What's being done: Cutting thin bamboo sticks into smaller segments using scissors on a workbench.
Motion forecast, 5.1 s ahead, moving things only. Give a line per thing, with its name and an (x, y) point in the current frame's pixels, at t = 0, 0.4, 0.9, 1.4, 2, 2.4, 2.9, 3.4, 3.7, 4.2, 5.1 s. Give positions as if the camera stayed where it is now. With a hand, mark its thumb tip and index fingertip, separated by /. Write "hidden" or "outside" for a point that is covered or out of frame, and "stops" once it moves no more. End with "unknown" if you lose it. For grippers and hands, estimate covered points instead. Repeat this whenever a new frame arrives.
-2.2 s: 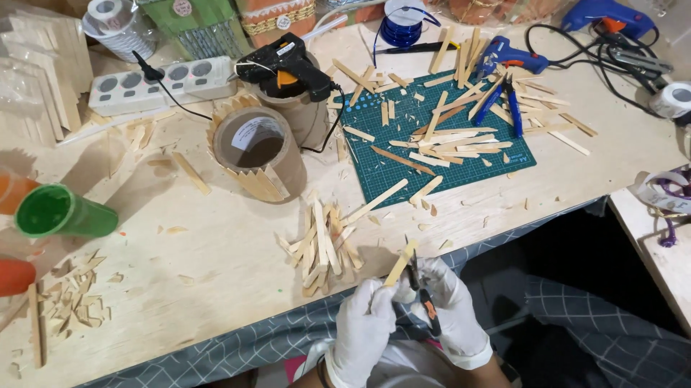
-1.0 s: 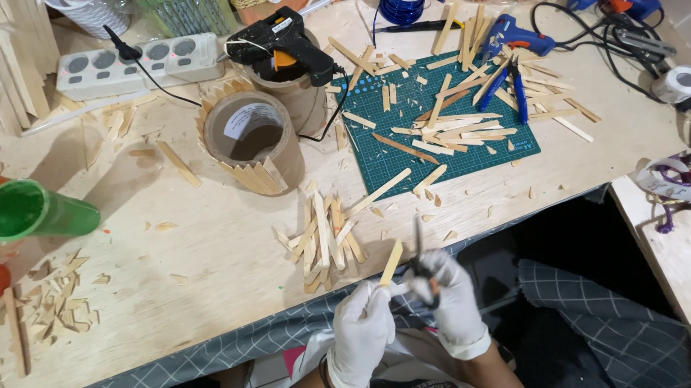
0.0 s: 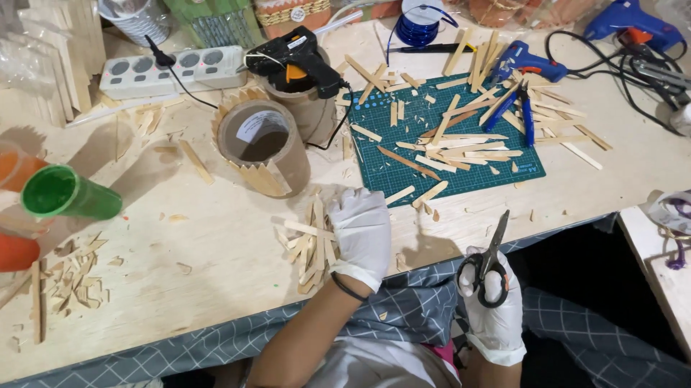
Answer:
black and orange scissors: (489, 261) (481, 271) (429, 286) (423, 290) (421, 285) (531, 258) (506, 245) (529, 259) (543, 266) (554, 273) (445, 290)
flat bamboo stick: (395, 197) (413, 199) (415, 270) (408, 272) (407, 268) (349, 246) (327, 235) hidden hidden hidden (324, 236)
flat bamboo stick: (446, 120) (446, 120) (446, 120) (446, 120) (446, 120) (446, 120) (446, 120) (446, 120) (446, 120) (437, 165) (417, 272)
left hand: (366, 211)/(376, 210) (389, 230)/(392, 236) (402, 290)/(400, 300) (399, 292)/(390, 312) (397, 286)/(385, 307) (346, 270)/(347, 288) (345, 232)/(296, 243) (437, 148)/(424, 156) (408, 129)/(421, 135) (415, 131)/(421, 130) (394, 306)/(400, 307)
right hand: (491, 274)/(471, 250) (484, 297)/(457, 250) (425, 305)/(422, 271) (412, 307)/(416, 274) (409, 302)/(424, 289) (534, 268)/(514, 250) (532, 269)/(489, 257) (571, 279)/(504, 254) (577, 285)/(516, 260) (594, 293)/(517, 261) (441, 315)/(435, 281)

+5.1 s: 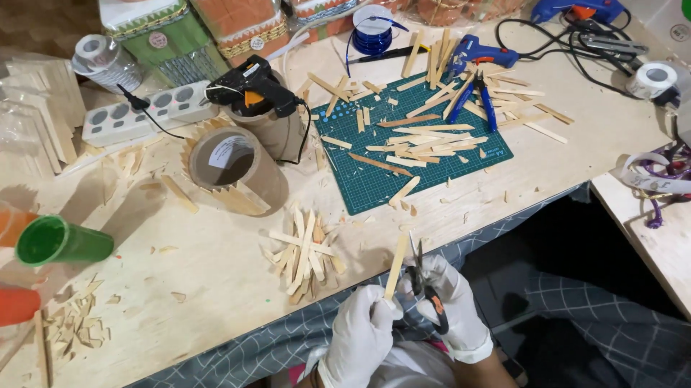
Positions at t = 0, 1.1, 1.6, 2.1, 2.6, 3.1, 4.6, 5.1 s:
black and orange scissors: (422, 280) (390, 284) (394, 286) (399, 280) (427, 253) (442, 250) (487, 245) (483, 249)
flat bamboo stick: (396, 267) (379, 279) (380, 280) (389, 288) (304, 239) hidden hidden hidden
flat bamboo stick: (412, 53) (412, 53) (412, 53) (412, 53) (412, 53) (412, 53) (415, 47) (414, 125)
left hand: (379, 304)/(386, 304) (365, 310)/(369, 316) (364, 317)/(362, 326) (366, 321)/(364, 332) (301, 267)/(308, 281) (361, 199)/(363, 212) (410, 65)/(398, 69) (417, 73)/(427, 79)
right hand: (419, 305)/(413, 273) (381, 306)/(391, 287) (382, 304)/(400, 292) (385, 298)/(398, 283) (419, 263)/(419, 256) (435, 261)/(435, 242) (480, 252)/(475, 241) (477, 259)/(478, 244)

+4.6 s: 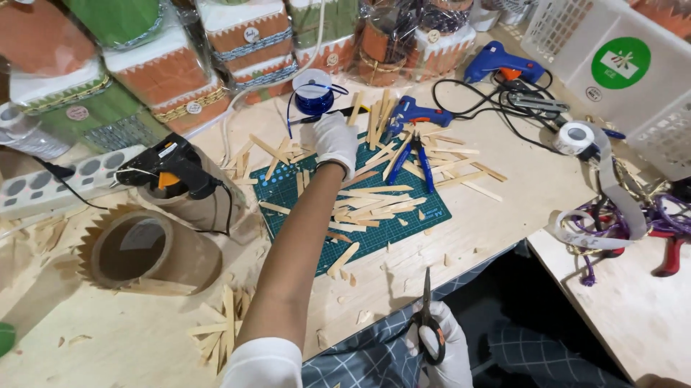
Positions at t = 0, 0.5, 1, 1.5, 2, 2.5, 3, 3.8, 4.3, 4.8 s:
black and orange scissors: (426, 315) (419, 323) (385, 372) outside outside outside (334, 377) (439, 332) (424, 349) (475, 327)
flat bamboo stick: (355, 110) (346, 193) (327, 370) outside outside (318, 387) (314, 376) (210, 373) hidden hidden
left hand: (354, 125)/(343, 129) (342, 148)/(354, 153) outside outside outside outside outside outside (214, 351)/(183, 365) outside/(242, 310)
right hand: (419, 323)/(415, 309) (413, 335)/(414, 316) outside/(376, 341) outside/(326, 366) outside/(326, 387) outside/(321, 384) outside/(334, 378) (417, 353)/(441, 321) (410, 369)/(442, 344) (437, 344)/(484, 309)

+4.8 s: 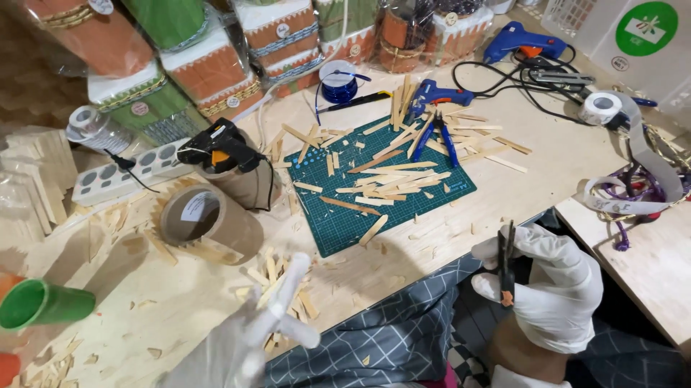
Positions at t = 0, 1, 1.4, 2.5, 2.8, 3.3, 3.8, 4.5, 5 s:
black and orange scissors: (506, 264) (385, 280) (399, 258) (524, 272) (494, 273) (442, 316) (379, 330) (370, 342) (366, 343)
flat bamboo stick: hidden hidden hidden hidden (401, 101) (380, 198) (354, 314) (348, 328) (348, 333)
left hand: (272, 333)/(291, 258) (372, 105)/(365, 74) (386, 90)/(395, 98) (391, 124)/(392, 125) (386, 128)/(383, 134) (321, 224)/(333, 236) (340, 336)/(343, 325) (343, 354)/(347, 348) (343, 361)/(349, 351)
right hand: (470, 285)/(514, 244) (364, 301)/(367, 237) (432, 272)/(425, 198) (498, 344)/(509, 312) (473, 280)/(481, 255) (427, 336)/(422, 298) (360, 356)/(364, 328) (352, 366)/(358, 350) (348, 369)/(362, 354)

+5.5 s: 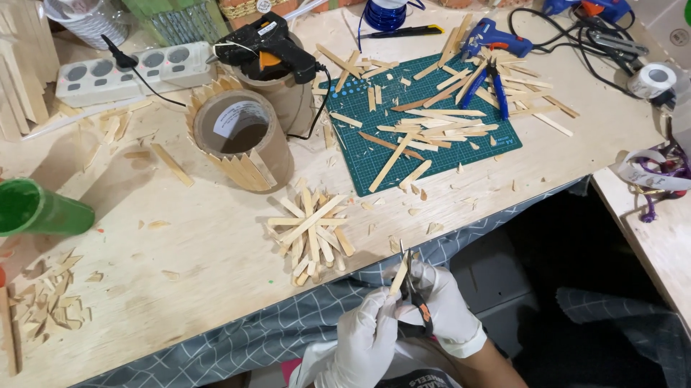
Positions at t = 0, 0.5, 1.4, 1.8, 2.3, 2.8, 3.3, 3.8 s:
black and orange scissors: (412, 287) (425, 272) (452, 270) (446, 281) (436, 254) (425, 267) stops
flat bamboo stick: (399, 277) (403, 279) (308, 210) stops
flat bamboo stick: (391, 162) (391, 162) (391, 162) (402, 142) (406, 230) (412, 247) stops
left hand: (388, 305)/(393, 293) (392, 304)/(396, 306) (391, 162)/(373, 150) (371, 159)/(376, 150) (398, 255)/(403, 270) (405, 272)/(409, 270) (405, 271)/(410, 276) (405, 272)/(402, 289)
right hand: (395, 312)/(396, 290) (412, 295)/(420, 278) (440, 295)/(446, 288) (436, 305)/(435, 295) (427, 273)/(428, 239) (426, 286)/(420, 247) (417, 284)/(417, 252) (416, 281)/(417, 253)

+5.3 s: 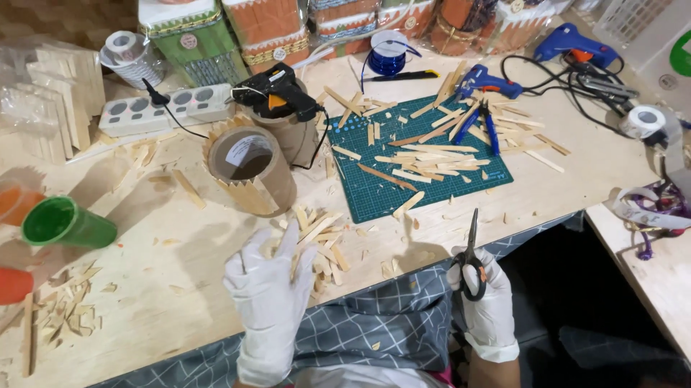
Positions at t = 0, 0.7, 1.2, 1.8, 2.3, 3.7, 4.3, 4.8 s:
black and orange scissors: (470, 257) (480, 247) (496, 249) (495, 252) (477, 251) (419, 306) (413, 310) (406, 308)
flat bamboo stick: hidden (448, 87) (458, 69) (464, 89) (473, 124) (401, 304) (389, 297) (387, 296)
left hand: (314, 249)/(292, 220) (430, 97)/(424, 107) (450, 87)/(442, 86) (438, 83)/(432, 74) (440, 156)/(451, 169) (402, 318)/(420, 334) (384, 321)/(386, 328) (380, 322)/(348, 347)
right hand: (464, 266)/(460, 253) (474, 252)/(470, 242) (493, 255)/(486, 243) (490, 258)/(489, 249) (462, 261)/(472, 241) (406, 315)/(411, 290) (404, 328)/(409, 290) (391, 321)/(403, 299)

